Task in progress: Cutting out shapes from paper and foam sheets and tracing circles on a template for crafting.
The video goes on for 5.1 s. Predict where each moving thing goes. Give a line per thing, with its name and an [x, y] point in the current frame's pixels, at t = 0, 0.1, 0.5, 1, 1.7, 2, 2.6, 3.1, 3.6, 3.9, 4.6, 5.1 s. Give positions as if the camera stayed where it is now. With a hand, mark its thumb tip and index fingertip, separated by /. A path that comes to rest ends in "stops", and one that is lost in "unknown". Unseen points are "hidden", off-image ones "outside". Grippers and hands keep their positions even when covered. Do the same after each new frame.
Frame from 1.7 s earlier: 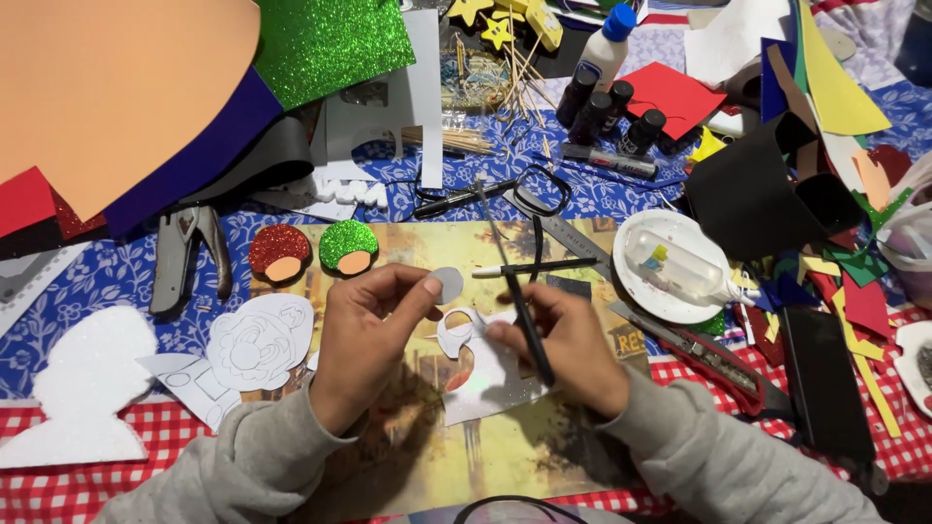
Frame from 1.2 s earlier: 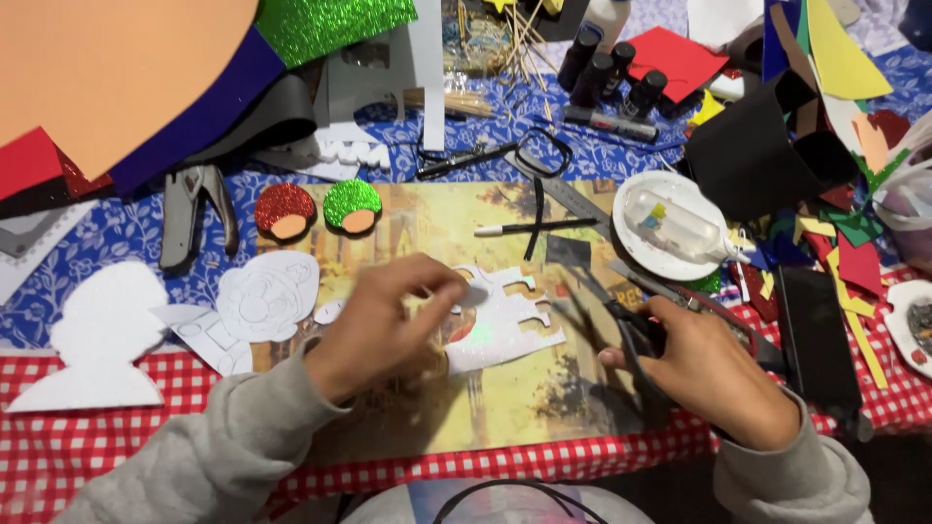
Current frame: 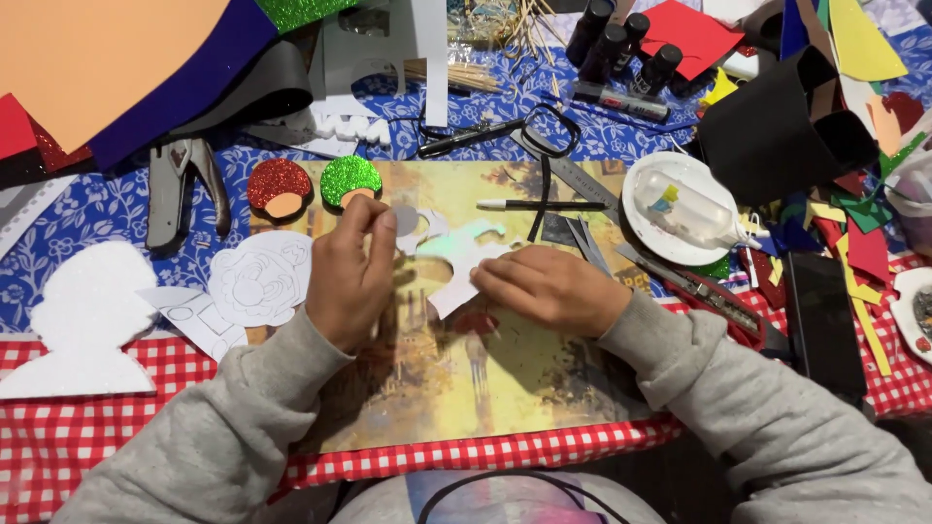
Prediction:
small white paper circle: [402, 220] [390, 213] [453, 261] [472, 292] [463, 304] [461, 304] [460, 306] [460, 309] [455, 310] [455, 308] [452, 309] [446, 316]
white foam sheet with cutouts: [466, 265] [474, 261] [479, 339] [487, 352] [489, 354] [487, 352] [488, 354] [488, 356] [482, 359] [484, 357] [489, 349] [486, 356]
black pen with white cap: [542, 205] [542, 205] [542, 205] [542, 205] [542, 205] [542, 205] [542, 205] [542, 205] [542, 205] [542, 205] [519, 216] [528, 216]
left hand: [389, 218]/[389, 221] [375, 210]/[377, 207] [438, 265]/[444, 255] [457, 323]/[459, 301] [454, 351]/[450, 324] [441, 353]/[454, 303] [455, 364]/[449, 310] [458, 366]/[450, 312] [436, 352]/[445, 315] [437, 348]/[445, 318] [445, 366]/[449, 309] [465, 369]/[445, 345]
right hand: [507, 300]/[473, 276] [517, 278]/[495, 247] [503, 306]/[484, 283] [479, 286]/[479, 285] [470, 302]/[475, 296] [467, 302]/[476, 295] [476, 286]/[475, 285] [476, 281]/[482, 269] [489, 340]/[460, 320] [488, 340]/[457, 318] [560, 224]/[535, 187] [540, 245]/[533, 212]

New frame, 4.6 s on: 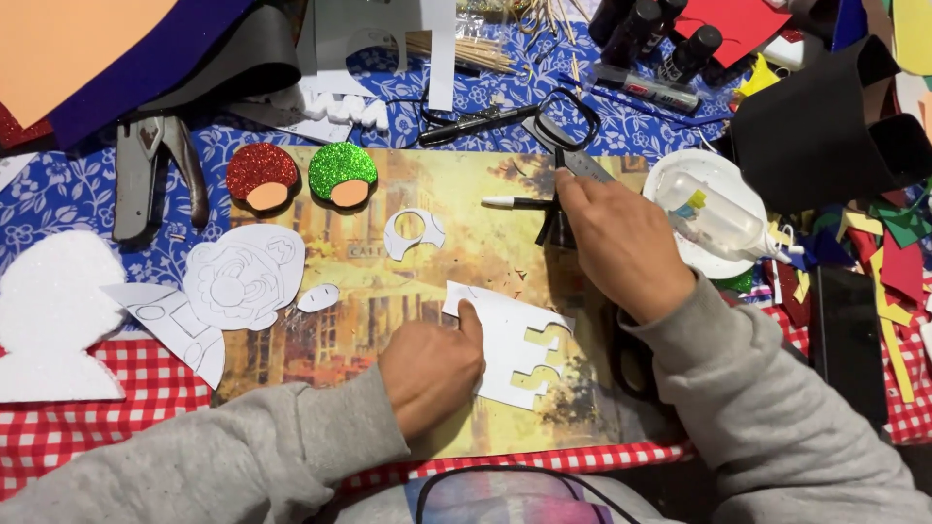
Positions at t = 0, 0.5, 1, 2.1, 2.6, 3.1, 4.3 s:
black pen with white cap: [545, 204] [562, 208] [607, 219] [507, 286] [558, 276] [497, 292] [501, 301]
left hand: [457, 358]/[462, 298] [481, 363]/[460, 336] [481, 376]/[464, 341] [491, 389]/[474, 339] [502, 392]/[470, 338] [498, 396]/[465, 330] [495, 403]/[465, 331]
right hand: [588, 214]/[562, 172] [570, 238]/[567, 204] [582, 206]/[594, 201] [501, 296]/[488, 275] [517, 279]/[511, 269] [514, 337]/[490, 312] [512, 332]/[489, 310]

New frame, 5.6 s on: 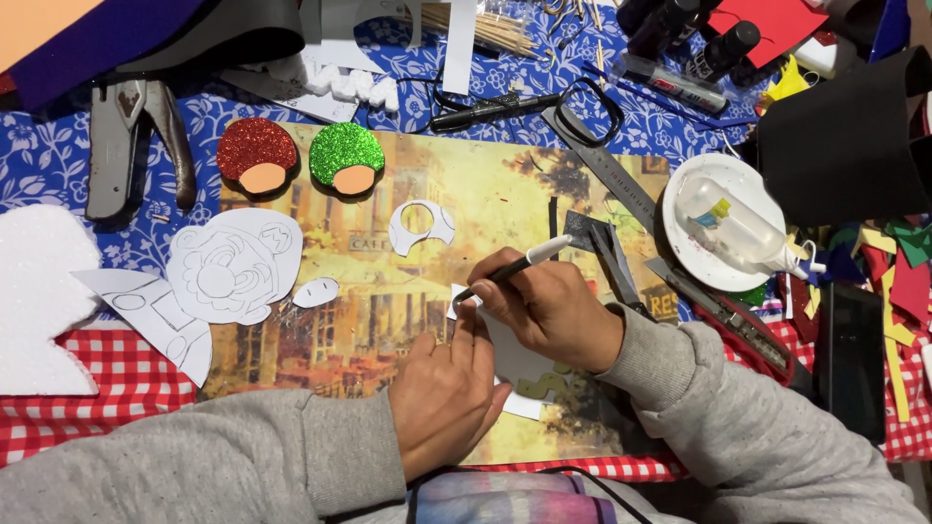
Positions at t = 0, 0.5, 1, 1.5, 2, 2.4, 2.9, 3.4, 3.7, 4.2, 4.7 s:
black pen with white cap: [513, 266] [514, 268] [525, 269] [520, 270] [527, 268] [531, 267] [535, 268] [527, 266] [532, 268] [536, 278] [543, 272]
left hand: [506, 396]/[473, 328] [505, 396]/[474, 324] [508, 398]/[475, 323] [507, 397]/[476, 326] [507, 396]/[473, 329] [506, 398]/[475, 328] [477, 352]/[467, 337] [467, 335]/[470, 314] [468, 335]/[463, 320] [466, 335]/[459, 319] [460, 313]/[458, 314]
right hand: [479, 287]/[479, 282] [479, 290]/[478, 289] [488, 285]/[488, 282] [486, 285]/[486, 282] [492, 284]/[494, 284] [496, 282]/[498, 279] [499, 285]/[503, 285] [497, 280]/[500, 282] [499, 279]/[504, 286] [504, 288]/[510, 300] [510, 280]/[509, 284]

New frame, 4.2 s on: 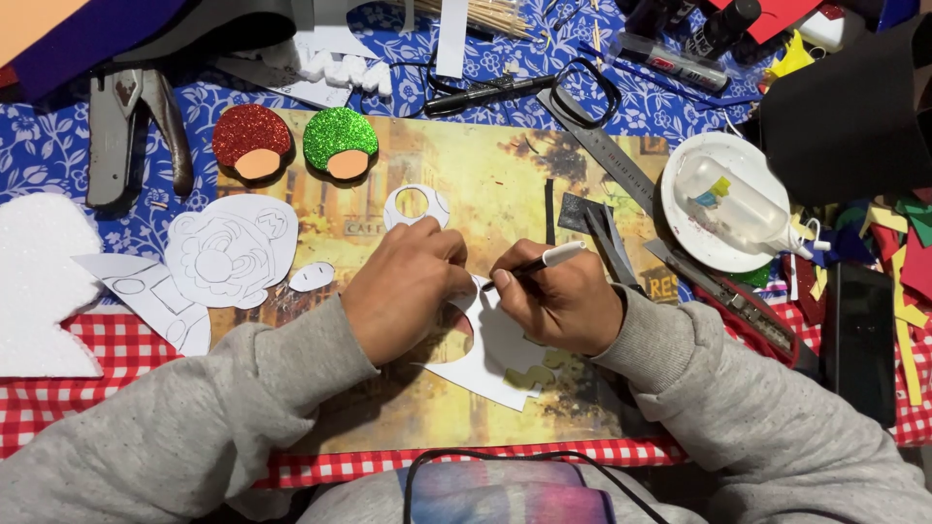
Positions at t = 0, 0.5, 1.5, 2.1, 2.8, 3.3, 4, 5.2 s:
black pen with white cap: [532, 265] [538, 259] [527, 280] [519, 284] [519, 289] [517, 288] [581, 263] [523, 265]
left hand: [464, 323]/[457, 307] [459, 301]/[456, 303] [461, 294]/[462, 297] [456, 295]/[456, 293] [461, 293]/[464, 283] [460, 292]/[461, 280] [457, 291]/[466, 289] [462, 390]/[462, 307]
right hand: [500, 275]/[507, 287] [505, 267]/[505, 271] [495, 294]/[497, 299] [488, 299]/[492, 304] [485, 302]/[482, 297] [485, 301]/[480, 296] [535, 277]/[525, 283] [493, 289]/[485, 291]

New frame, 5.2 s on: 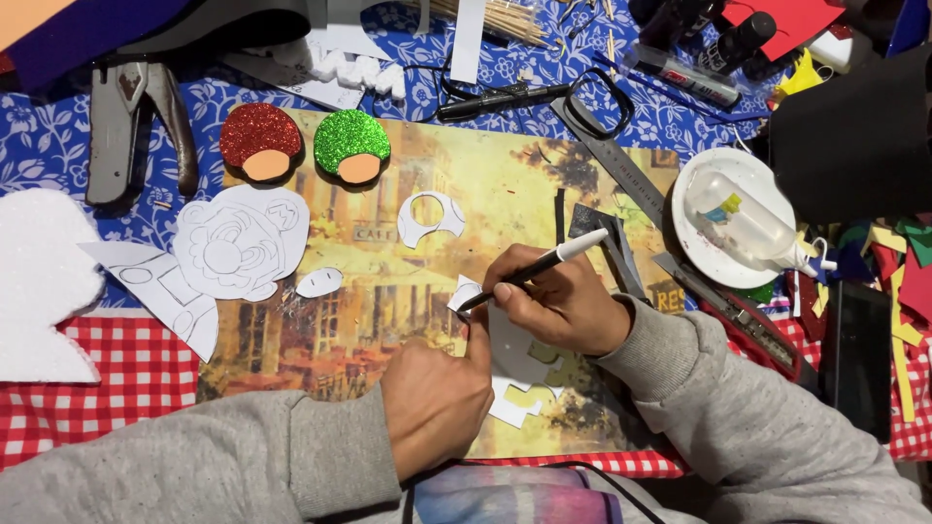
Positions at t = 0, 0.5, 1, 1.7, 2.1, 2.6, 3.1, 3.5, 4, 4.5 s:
small white paper circle: [472, 304] [473, 304] [474, 303] [469, 299] [468, 289] [463, 272] [479, 283] [492, 293] [484, 291] [471, 299]
white foam sheet with cutouts: [508, 352] [510, 352] [510, 352] [509, 348] [497, 341] [486, 327] [481, 329] [475, 341] [473, 340] [482, 329]
black pen with white cap: [532, 269] [533, 268] [534, 266] [609, 225] [633, 222] [575, 301] [530, 282] [523, 279] [529, 264] [516, 266]
left hand: [465, 393]/[465, 309] [466, 394]/[468, 312] [461, 398]/[468, 310] [483, 349]/[474, 303] [463, 303]/[457, 280] [445, 279]/[459, 255] [449, 300]/[460, 261] [489, 292]/[479, 283] [478, 284]/[470, 275] [460, 357]/[476, 300]
right hand: [501, 293]/[491, 295] [499, 289]/[490, 289] [498, 286]/[490, 284] [561, 236]/[550, 233] [587, 215]/[572, 194] [574, 271]/[544, 242] [542, 304]/[517, 271] [526, 303]/[511, 285] [505, 285]/[501, 263] [486, 286]/[490, 266]

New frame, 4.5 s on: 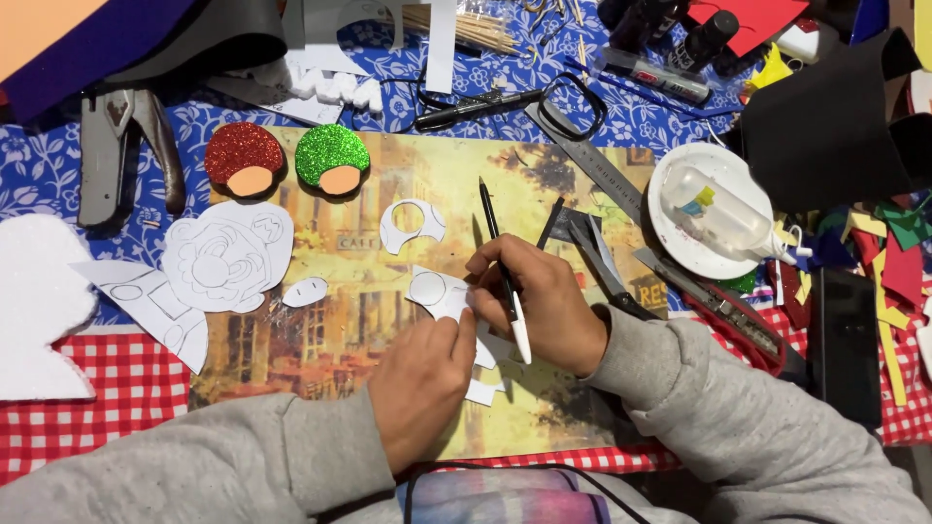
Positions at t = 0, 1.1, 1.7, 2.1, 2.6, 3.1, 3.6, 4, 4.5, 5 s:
black pen with white cap: [504, 271] [517, 255] [514, 260] [512, 260] [511, 261] [510, 259] [532, 251] [544, 285] [515, 263] [510, 260]
right hand: [475, 292]/[478, 272] [477, 274]/[493, 255] [473, 282]/[488, 264] [470, 284]/[490, 264] [469, 285]/[489, 265] [469, 284]/[489, 266] [488, 254]/[496, 250] [508, 265]/[501, 239] [470, 290]/[471, 282] [467, 288]/[467, 280]

